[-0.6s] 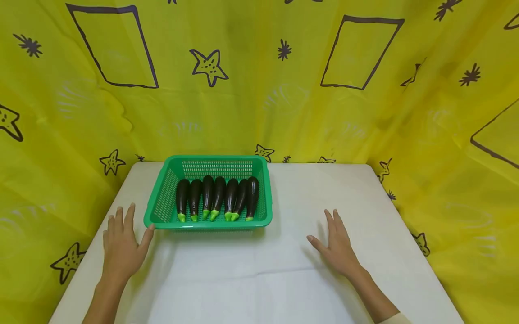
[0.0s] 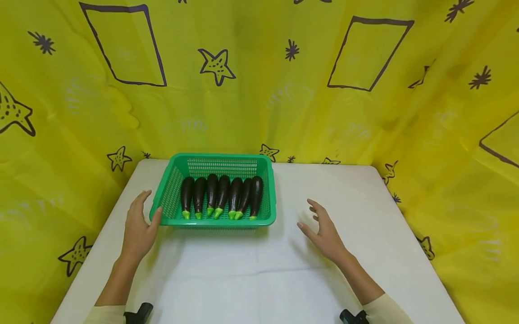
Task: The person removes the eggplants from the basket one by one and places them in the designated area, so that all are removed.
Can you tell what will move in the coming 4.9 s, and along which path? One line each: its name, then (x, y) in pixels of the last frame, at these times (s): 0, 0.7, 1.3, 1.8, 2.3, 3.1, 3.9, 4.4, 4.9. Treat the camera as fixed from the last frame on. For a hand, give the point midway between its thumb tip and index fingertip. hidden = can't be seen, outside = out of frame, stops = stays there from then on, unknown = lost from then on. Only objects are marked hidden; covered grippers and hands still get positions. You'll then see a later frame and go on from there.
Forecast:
left hand: (157, 200) (170, 184) (176, 178) (180, 182) (184, 185) stops
right hand: (307, 211) (281, 197) (268, 185) (256, 176) (253, 177) stops

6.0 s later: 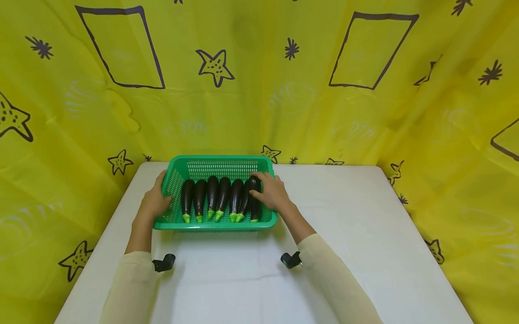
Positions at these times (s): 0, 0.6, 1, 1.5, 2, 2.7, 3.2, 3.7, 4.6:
dark purple eggplant: (255, 200) (253, 197) (254, 197) (254, 191) (259, 184) (266, 174) (283, 173) (293, 177) (289, 194)
right hand: (253, 183) (253, 185) (254, 184) (258, 177) (263, 170) (277, 162) (295, 160) (305, 163) (297, 182)

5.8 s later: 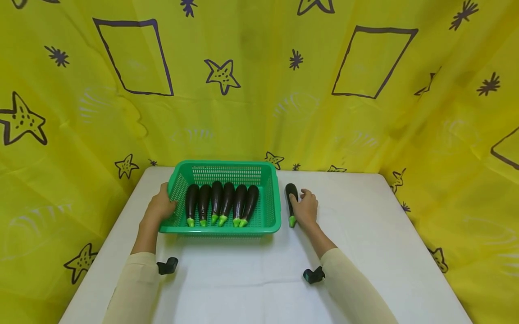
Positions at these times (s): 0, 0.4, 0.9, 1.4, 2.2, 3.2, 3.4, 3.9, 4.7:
right hand: (302, 193) (300, 192) (300, 193) (300, 186) (279, 173) (255, 183) (253, 185) (253, 186) (254, 189)

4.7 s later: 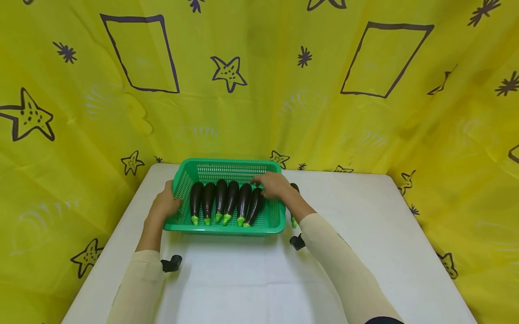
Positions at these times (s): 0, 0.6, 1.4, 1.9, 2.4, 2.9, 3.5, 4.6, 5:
dark purple eggplant: (255, 205) (253, 205) (253, 205) (255, 204) (252, 203) (251, 202) (250, 199) (276, 181) (288, 183)
right hand: (259, 188) (260, 187) (262, 189) (263, 192) (261, 188) (252, 188) (254, 186) (287, 165) (299, 167)

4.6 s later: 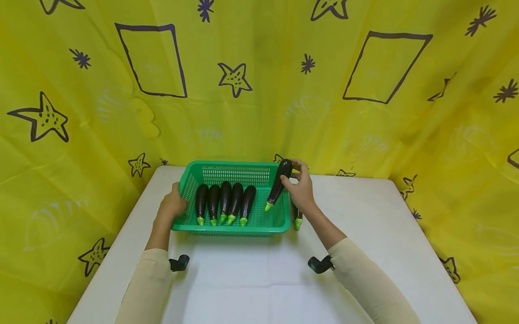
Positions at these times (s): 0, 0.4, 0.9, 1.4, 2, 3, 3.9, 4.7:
dark purple eggplant: (279, 183) (287, 188) (298, 196) (302, 204) (301, 204) (297, 204) (292, 199) (292, 199)
right hand: (290, 168) (301, 170) (313, 178) (317, 190) (318, 192) (316, 195) (318, 193) (311, 187)

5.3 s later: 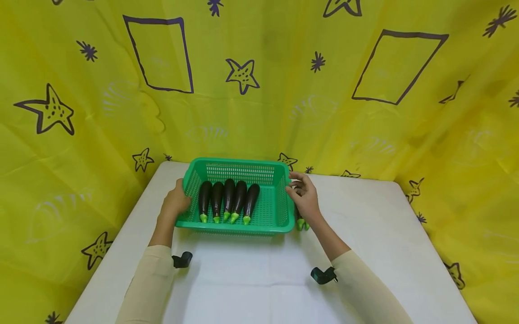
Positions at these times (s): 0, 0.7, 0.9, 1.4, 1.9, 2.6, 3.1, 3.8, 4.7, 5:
right hand: (293, 181) (267, 179) (262, 180) (257, 185) (254, 188) (255, 189) (255, 191) (255, 192) (250, 187) (249, 188)

